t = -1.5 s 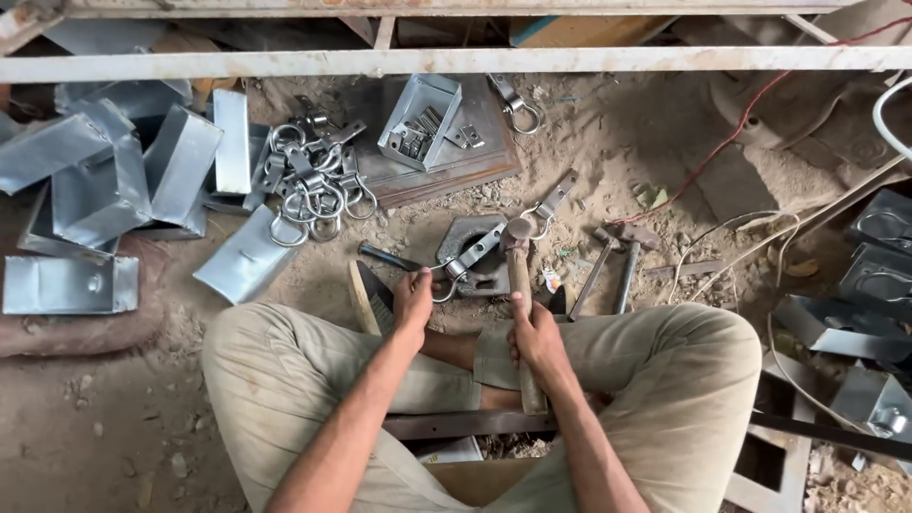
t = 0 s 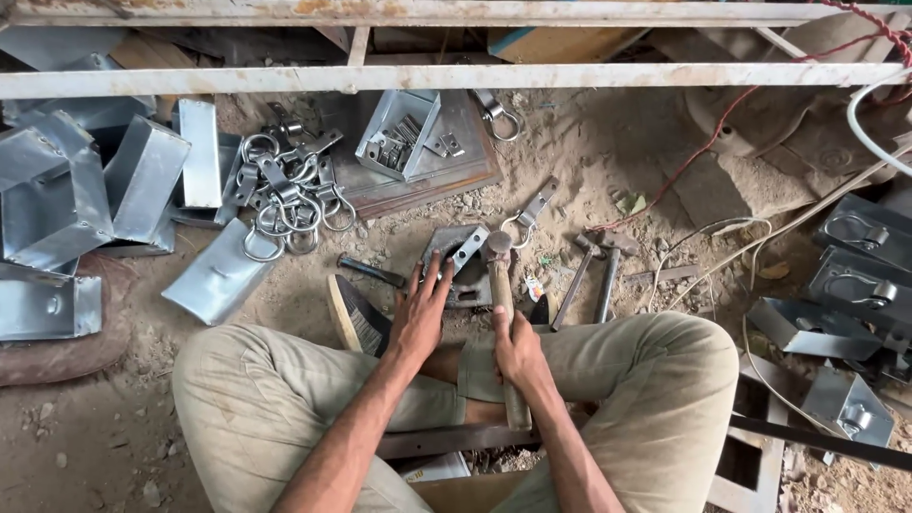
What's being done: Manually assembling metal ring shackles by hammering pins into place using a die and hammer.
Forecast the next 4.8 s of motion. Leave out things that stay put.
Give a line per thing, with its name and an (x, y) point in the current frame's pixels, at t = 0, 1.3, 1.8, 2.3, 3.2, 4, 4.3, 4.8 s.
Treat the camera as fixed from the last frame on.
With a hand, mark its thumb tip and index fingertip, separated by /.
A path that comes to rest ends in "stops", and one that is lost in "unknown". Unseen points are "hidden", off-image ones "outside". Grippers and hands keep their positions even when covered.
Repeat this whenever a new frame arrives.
steel ring shackle with strap: (459, 256) (452, 278) stops
left hand: (424, 310)/(450, 262) (593, 315)/(522, 190) (562, 342)/(514, 251) (476, 420)/(452, 368) (448, 475)/(423, 438) (604, 460)/(584, 412) (643, 481)/(632, 440) outside
right hand: (501, 306)/(502, 324) (505, 325)/(510, 329) (502, 306)/(504, 319) (508, 308)/(512, 321) (458, 356)/(456, 320) (465, 383)/(466, 362) (457, 367)/(461, 351) (457, 292)/(487, 288)

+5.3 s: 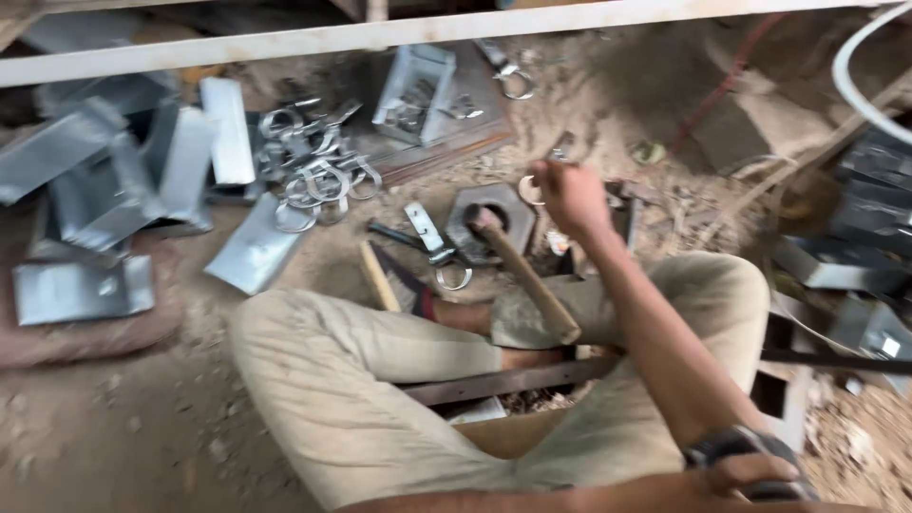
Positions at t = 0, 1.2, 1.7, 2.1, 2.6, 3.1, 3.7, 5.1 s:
wooden-handled hammer: (522, 271) (484, 260) (488, 265) (506, 251) (521, 247) (519, 240) (511, 245) (513, 252)
steel ring shackle with strap: (437, 248) (407, 240) (410, 247) (387, 233) (430, 234) (454, 236) (461, 232) (472, 232)
right hand: (530, 172)/(532, 173) (479, 280)/(502, 253) (476, 286)/(498, 256) (484, 277)/(514, 244) (500, 261)/(512, 251) (497, 263)/(524, 226) (500, 262)/(520, 238) (499, 268)/(527, 240)

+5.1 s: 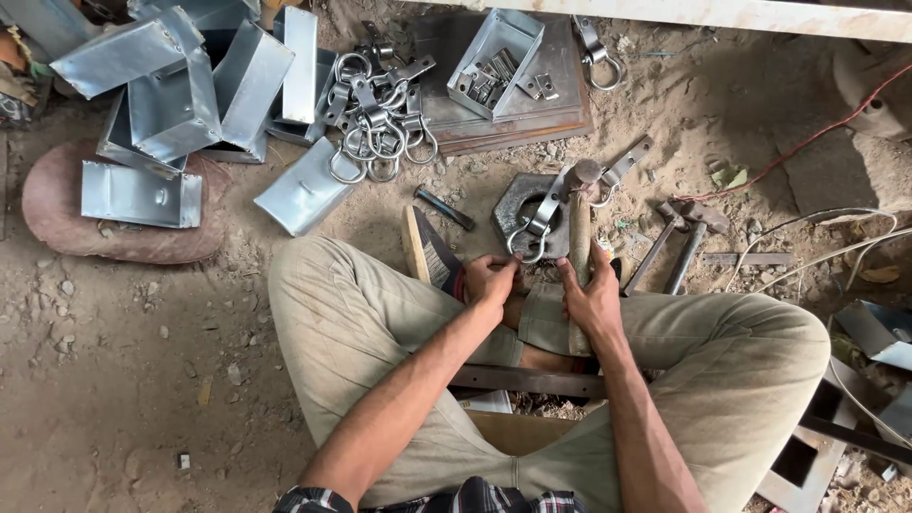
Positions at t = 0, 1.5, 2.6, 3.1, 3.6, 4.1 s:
wooden-handled hammer: (580, 249) (612, 291) (629, 261) (629, 261) (629, 261) (638, 269)
steel ring shackle with strap: (540, 219) (539, 214) (542, 194) (542, 202) (532, 216) (532, 216)
dark steel punch bolt: (445, 208) (508, 154) (560, 155) (538, 156) (533, 164) (553, 150)
left hand: (519, 254)/(513, 260) (501, 176)/(500, 154) (546, 252)/(545, 209) (548, 257)/(542, 213) (558, 189)/(556, 162) (558, 181)/(563, 159)
right hand: (560, 262)/(596, 241) (607, 283)/(629, 269) (572, 159)/(585, 155) (564, 152)/(574, 148) (555, 159)/(569, 146) (593, 273)/(623, 269)

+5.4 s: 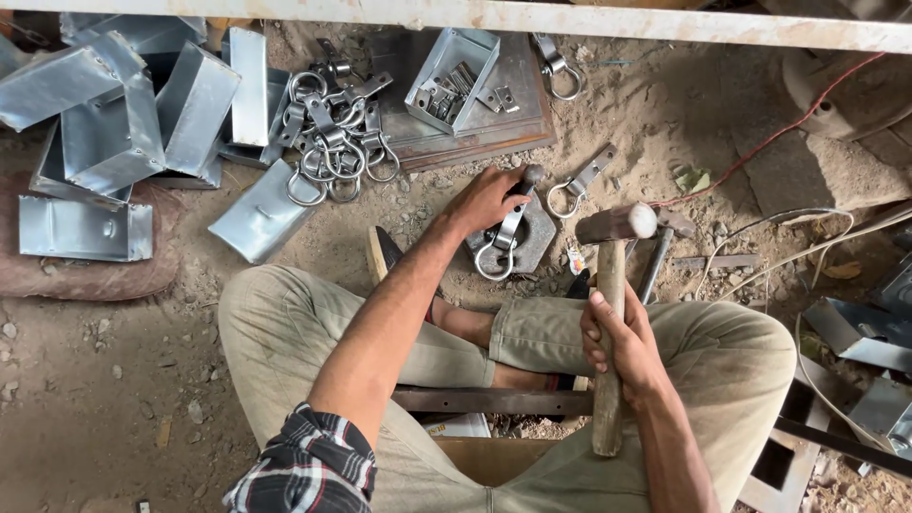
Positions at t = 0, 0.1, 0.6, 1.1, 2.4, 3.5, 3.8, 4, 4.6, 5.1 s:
wooden-handled hammer: (610, 313) (608, 313) (614, 235) (578, 272) (625, 346) (613, 336) (694, 225) (621, 249) (627, 355) (626, 351)
dark steel punch bolt: (526, 182) (529, 183) (527, 189) (523, 183) (530, 170) (535, 181) (536, 185) (538, 191) (511, 157) (534, 175)
left hand: (529, 200)/(538, 176) (530, 202)/(538, 178) (528, 204)/(532, 184) (527, 198)/(533, 176) (539, 188)/(523, 180) (540, 198)/(541, 179) (542, 202)/(546, 180) (543, 199)/(545, 183) (527, 174)/(529, 166) (546, 189)/(544, 179)
right hand: (592, 296)/(588, 293) (592, 289)/(587, 294) (602, 239)/(603, 235) (579, 233)/(565, 260) (646, 302)/(589, 304) (587, 294)/(597, 295) (639, 225)/(631, 224) (586, 219)/(586, 226) (632, 299)/(592, 327) (630, 298)/(582, 326)

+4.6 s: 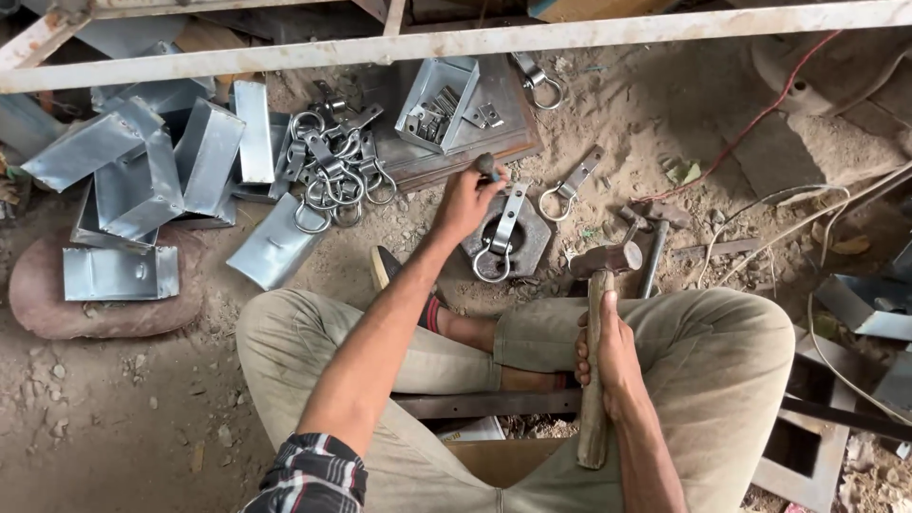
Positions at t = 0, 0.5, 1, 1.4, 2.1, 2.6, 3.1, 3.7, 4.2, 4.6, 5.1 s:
wooden-handled hammer: (598, 345) (591, 343) (590, 345) (588, 315) (580, 316) (600, 329) (595, 332) (588, 329) (636, 227) (566, 265) (583, 253)
dark steel punch bolt: (487, 171) (511, 186) (511, 191) (516, 195) (504, 180) (493, 171) (498, 182) (509, 190) (517, 195) (526, 198) (529, 195)
left hand: (504, 186)/(506, 178) (524, 197)/(522, 188) (524, 206)/(523, 194) (526, 206)/(528, 188) (518, 193)/(511, 185) (509, 187)/(506, 176) (511, 195)/(508, 185) (519, 202)/(519, 188) (523, 204)/(526, 187) (532, 206)/(533, 192) (536, 209)/(539, 194)
right hand: (611, 293)/(580, 325) (610, 292)/(571, 325) (611, 295)/(570, 328) (592, 277)/(572, 308) (591, 280)/(564, 308) (622, 291)/(595, 298) (619, 292)/(588, 299) (593, 290)/(582, 291) (629, 226)/(602, 219) (547, 228)/(553, 248) (566, 224)/(572, 241)

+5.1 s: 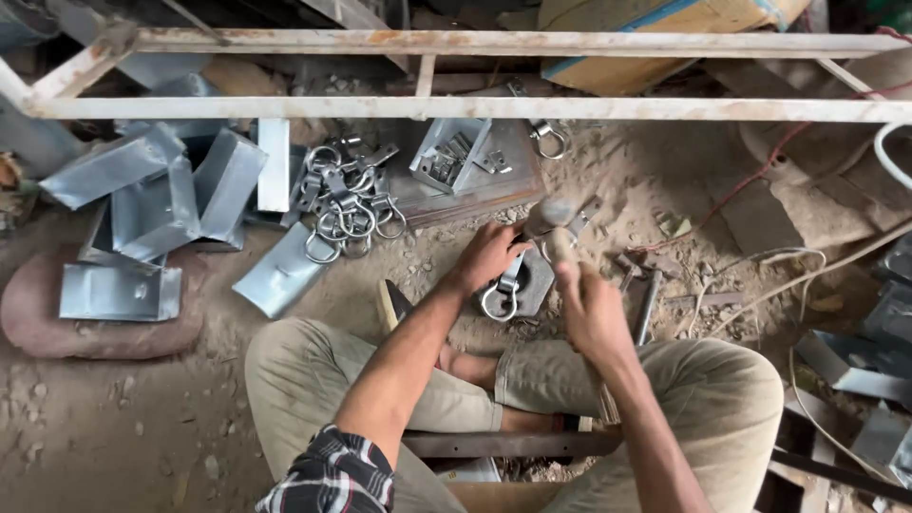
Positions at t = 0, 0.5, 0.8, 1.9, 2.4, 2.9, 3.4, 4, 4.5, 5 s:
wooden-handled hammer: (576, 292) (599, 324) (599, 369) (590, 379) (575, 383) (555, 372) (577, 321) (574, 262) (595, 224) (618, 227)
dark steel punch bolt: (522, 235) (530, 228) (492, 203) (506, 226) (508, 219) (505, 225) (508, 235) (510, 234) stops
left hand: (528, 248)/(531, 234) (527, 240)/(527, 236) (508, 221)/(507, 218) (512, 239)/(509, 229) (514, 235)/(511, 227) (509, 241)/(505, 232) stops
right hand: (561, 265)/(564, 280) (590, 290)/(571, 326) (615, 324)/(583, 359) (597, 331)/(573, 367) (574, 335)/(555, 372) (542, 330)/(548, 332) (557, 289)/(567, 265) (542, 229)/(550, 257) (545, 199)/(570, 223) (572, 224)/(578, 240)

